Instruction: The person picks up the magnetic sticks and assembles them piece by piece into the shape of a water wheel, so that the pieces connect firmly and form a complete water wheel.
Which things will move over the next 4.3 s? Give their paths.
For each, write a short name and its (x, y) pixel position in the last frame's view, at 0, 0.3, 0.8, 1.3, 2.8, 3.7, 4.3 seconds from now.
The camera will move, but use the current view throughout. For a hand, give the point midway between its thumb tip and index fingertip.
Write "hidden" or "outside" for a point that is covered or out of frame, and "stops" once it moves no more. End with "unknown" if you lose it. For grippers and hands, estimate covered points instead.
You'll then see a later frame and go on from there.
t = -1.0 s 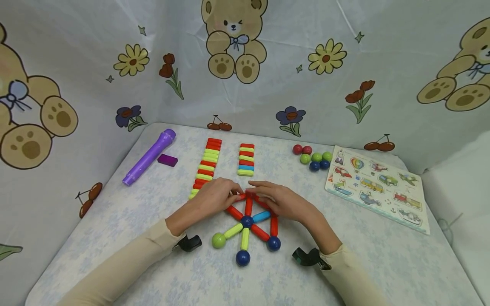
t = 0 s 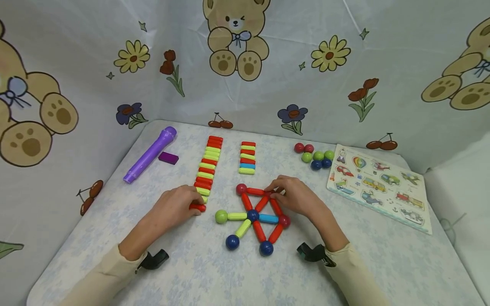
red magnetic stick: (198, 207) (210, 201) (227, 194) (233, 199) (254, 198) stops
yellow-green magnetic stick: (202, 199) hidden hidden hidden (197, 199) (220, 195) (228, 198)
left hand: (204, 211) (217, 204) (234, 196) (240, 199) (204, 203) (226, 197) (234, 201)

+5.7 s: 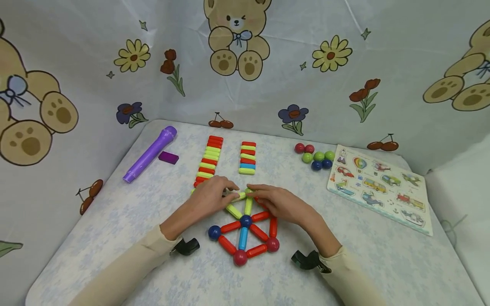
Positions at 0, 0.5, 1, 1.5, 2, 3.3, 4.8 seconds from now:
magnetic stick wheel assembly: (246, 222) (250, 218) (253, 216) (254, 215) (253, 216) (256, 208) (254, 210)
yellow-green magnetic stick: (238, 196) (253, 185) stops
yellow-green magnetic stick: (198, 192) (200, 193) (207, 194) (229, 196) (232, 197) (236, 192) hidden
red magnetic stick: (198, 184) (198, 184) hidden hidden hidden hidden (255, 198)
left hand: (240, 195) (208, 196) (215, 196) (233, 194) (238, 198) (234, 190) (260, 201)
right hand: (256, 201) (263, 196) (267, 193) (268, 194) (268, 194) (272, 188) (314, 165)

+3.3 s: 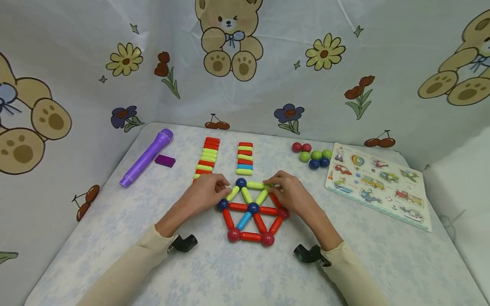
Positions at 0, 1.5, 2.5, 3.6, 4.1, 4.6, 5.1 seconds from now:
dark blue magnetic ball: (313, 164) (312, 164) (300, 171) (255, 196) stops
red magnetic stick: (199, 182) (199, 182) (199, 182) (200, 185) (226, 186) (239, 192) (239, 193)
left hand: (231, 191) (257, 202) (258, 203) (204, 189) (231, 190) (243, 196) (209, 179)
right hand: (269, 188) (311, 164) (302, 171) (258, 199) stops

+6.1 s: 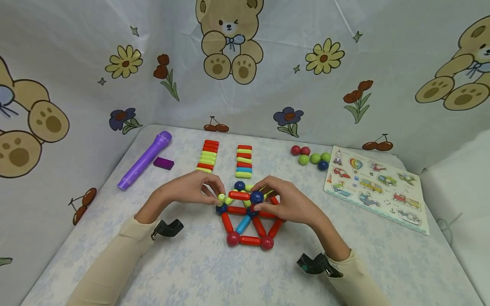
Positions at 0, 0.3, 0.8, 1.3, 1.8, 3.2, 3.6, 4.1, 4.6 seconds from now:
dark blue magnetic ball: (323, 166) (323, 166) (322, 166) (314, 169) (234, 185) (222, 194) stops
red magnetic stick: (204, 170) (204, 170) (204, 170) (204, 170) (204, 170) (201, 176) (200, 178) (234, 194) (247, 210)
left hand: (223, 201) (225, 202) (225, 204) (224, 206) (224, 206) (204, 179) (204, 180) (237, 196) (252, 213)
right hand: (257, 201) (262, 194) (325, 165) (314, 169) (238, 187) (255, 201) (258, 201) (261, 197) (262, 199)

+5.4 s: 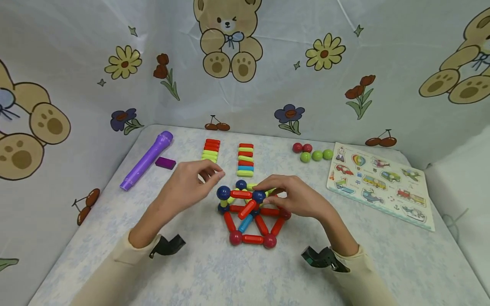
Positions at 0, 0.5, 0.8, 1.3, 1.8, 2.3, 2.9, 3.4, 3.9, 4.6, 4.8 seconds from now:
yellow-green magnetic stick: (205, 170) (205, 170) (196, 181) (218, 222) (236, 230) (232, 232) stops
green magnetic ball: (305, 156) (305, 156) (305, 156) (305, 156) (305, 156) (303, 158) (300, 167) (294, 167) (232, 219) (233, 224) (234, 224)
left hand: (226, 177) (209, 175) (200, 185) (221, 225) (239, 234) (226, 221) (227, 196) stops
right hand: (263, 197) (262, 197) (263, 197) (262, 197) (277, 183) (308, 159) (303, 167) (294, 167) (233, 222) (232, 229) (233, 230)

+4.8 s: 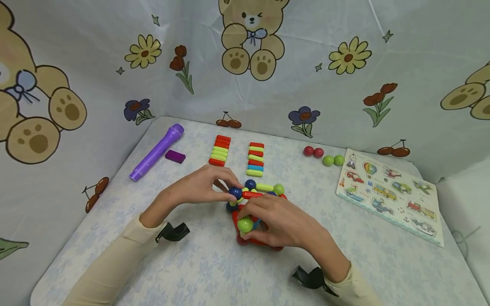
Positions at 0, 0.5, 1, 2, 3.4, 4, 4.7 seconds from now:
yellow-green magnetic stick: (254, 173) (254, 173) (254, 173) (254, 173) (289, 200) stops
light blue magnetic stick: (255, 167) (255, 167) (255, 167) (255, 167) (255, 167) (255, 168) (272, 171)
right hand: (246, 231) (250, 229) (256, 225) (256, 177) (290, 191) (260, 172) (273, 174)

